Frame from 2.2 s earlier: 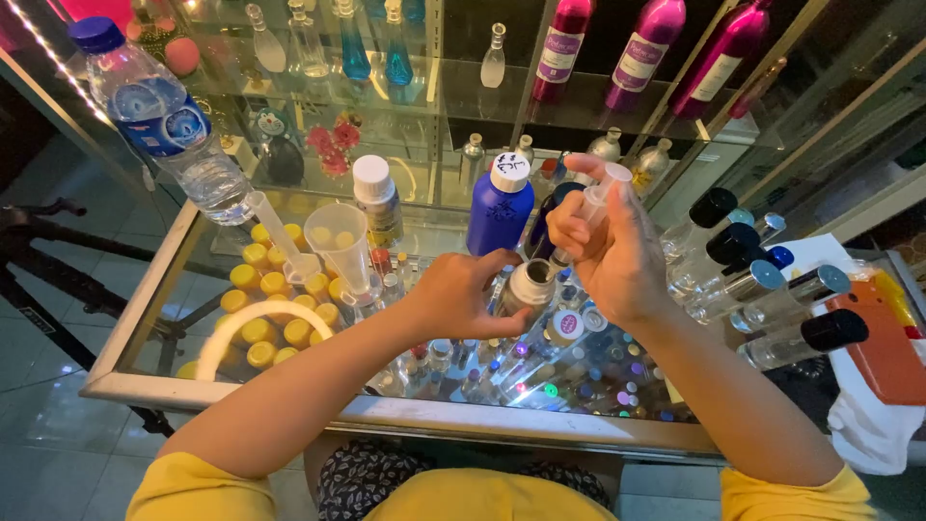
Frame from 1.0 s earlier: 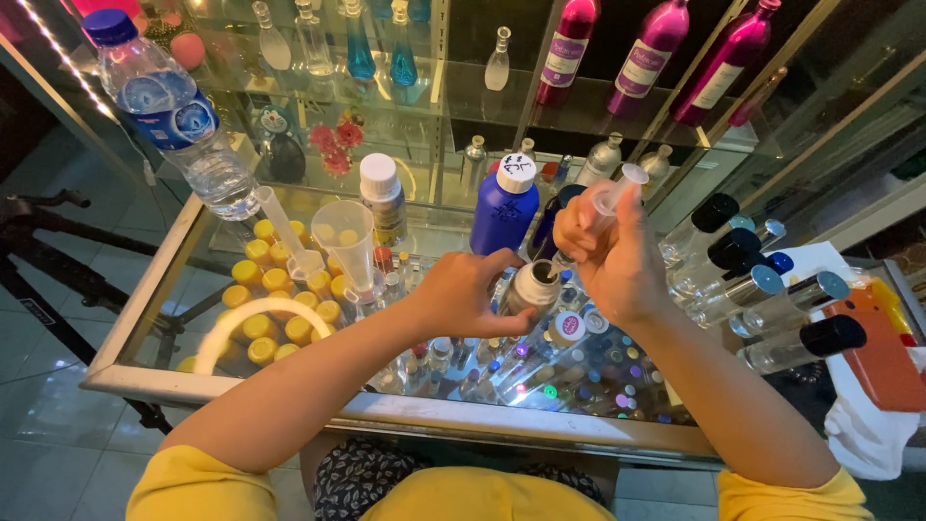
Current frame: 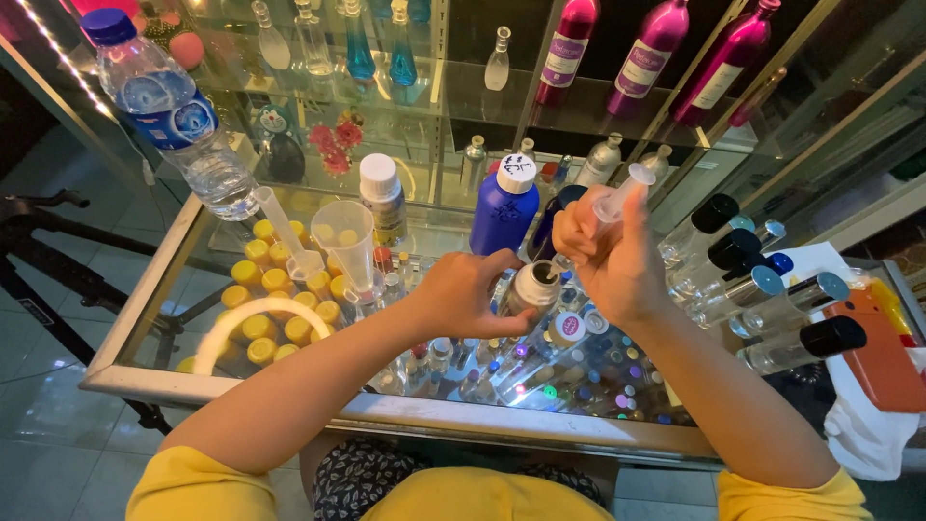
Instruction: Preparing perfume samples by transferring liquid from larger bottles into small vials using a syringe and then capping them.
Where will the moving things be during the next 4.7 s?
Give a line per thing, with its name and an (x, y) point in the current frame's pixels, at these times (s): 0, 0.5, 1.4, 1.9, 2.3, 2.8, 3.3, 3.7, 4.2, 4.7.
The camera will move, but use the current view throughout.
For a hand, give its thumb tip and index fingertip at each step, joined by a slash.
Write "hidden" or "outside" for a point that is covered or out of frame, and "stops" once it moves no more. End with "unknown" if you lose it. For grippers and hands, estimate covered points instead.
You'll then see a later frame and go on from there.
clear plastic syringe with long needle: (598, 216) (601, 216) (642, 205) (685, 193) (780, 177) (773, 183) (726, 187) (708, 193) stops
narrow plastic graduated cylinder: (284, 232) (284, 232) (284, 232) (265, 232) (438, 283) (486, 273) stops
left hand: (533, 315)/(522, 271) (531, 326)/(518, 266) (281, 207)/(247, 174) (241, 199)/(250, 210) (477, 285)/(474, 264) (507, 275)/(482, 276) (508, 286)/(491, 273) stops
right hand: (646, 192)/(592, 238) (653, 192)/(592, 240) (713, 175)/(631, 212) (791, 166)/(685, 193) outside/(788, 178) outside/(795, 199) (843, 153)/(749, 196) (811, 154)/(732, 205) (814, 153)/(736, 208) (805, 150)/(730, 206)

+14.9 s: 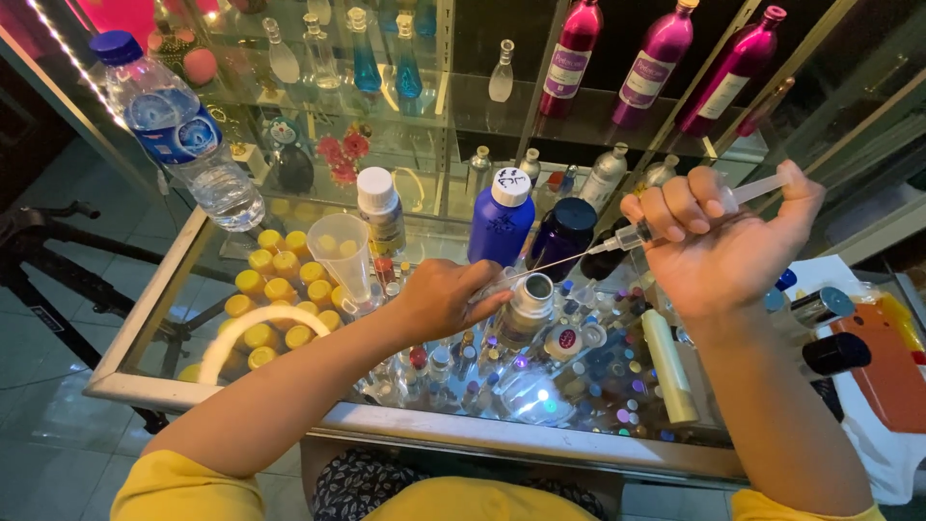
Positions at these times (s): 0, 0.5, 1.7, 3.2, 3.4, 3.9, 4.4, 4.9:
right hand: (785, 167)/(721, 223) (782, 167)/(721, 223) (775, 167)/(716, 223) (769, 169)/(719, 225) (771, 170)/(720, 226) (766, 170)/(718, 226) stops

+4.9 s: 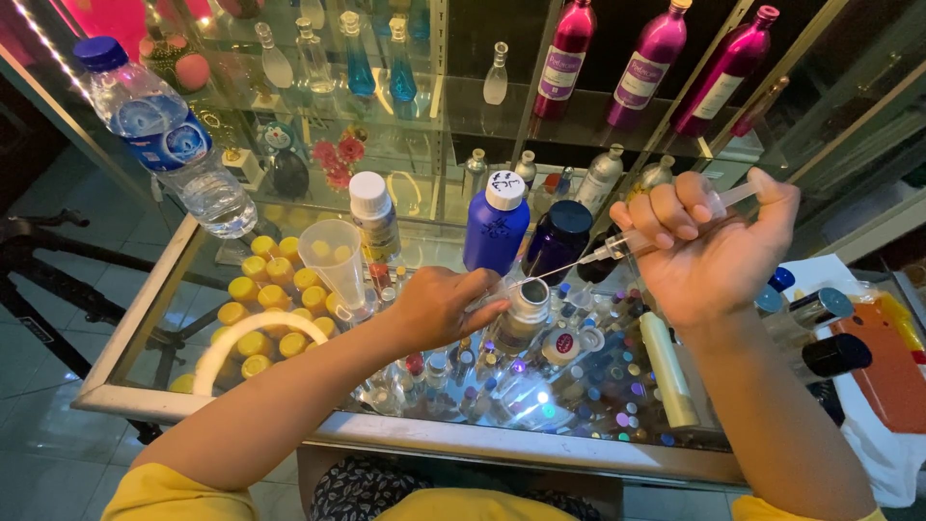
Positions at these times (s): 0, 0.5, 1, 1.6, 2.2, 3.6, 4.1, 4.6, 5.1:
clear plastic syringe with long needle: (687, 214) (686, 215) (686, 216) (686, 215) (686, 216) (700, 332) (556, 388) (662, 356) (608, 275)
narrow plastic graduated cylinder: (482, 297) (483, 297) (483, 297) (482, 297) (482, 297) (464, 308) (478, 327) (590, 291) (557, 239)
clear conical measuring cup: (337, 266) (337, 266) (337, 266) (337, 266) (337, 266) (337, 266) (337, 266) (337, 266) (365, 266)
left hand: (504, 311)/(488, 289) (505, 311)/(487, 290) (504, 311)/(488, 290) (504, 312)/(488, 291) (505, 311)/(487, 291) (469, 278)/(451, 281) (465, 317)/(471, 306) (385, 217)/(297, 157) (396, 278)/(360, 230)
right hand: (756, 174)/(711, 229) (751, 176)/(711, 229) (750, 176)/(710, 228) (746, 176)/(707, 228) (741, 177)/(707, 227) (610, 343)/(605, 325) (498, 387)/(492, 342) (595, 345)/(611, 290) (579, 269)/(577, 231)

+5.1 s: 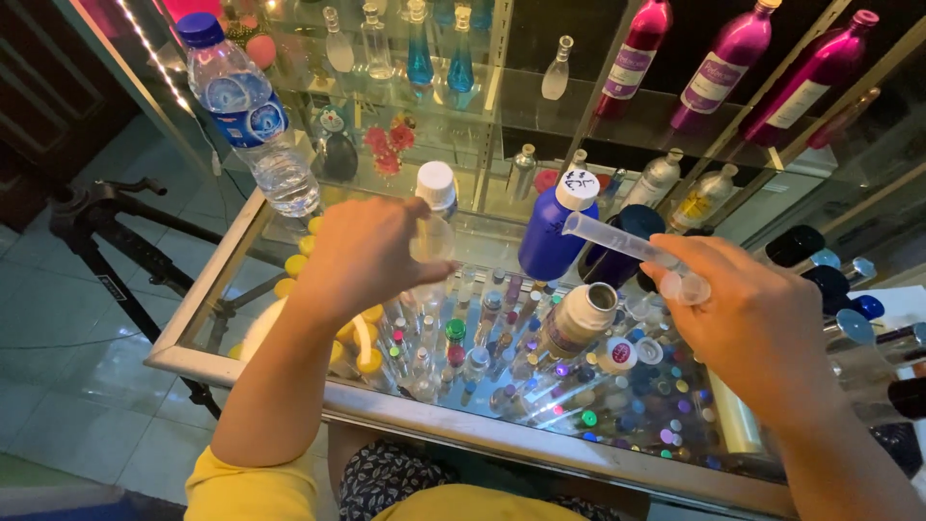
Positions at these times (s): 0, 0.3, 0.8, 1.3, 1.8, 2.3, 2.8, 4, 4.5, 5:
narrow plastic graduated cylinder: (632, 246) (619, 254) (615, 257) (611, 259) (615, 256) stops
clear conical measuring cup: (430, 256) (498, 273) (523, 277) stops
left hand: (458, 270)/(425, 220) (525, 304)/(510, 243) (550, 309)/(538, 251) stops
right hand: (653, 279)/(656, 239) (650, 279)/(647, 244) (660, 268)/(645, 241) (657, 267)/(647, 241) (662, 263)/(651, 238) (660, 263)/(651, 239) (660, 262)/(651, 238) (662, 259)/(655, 239) stops

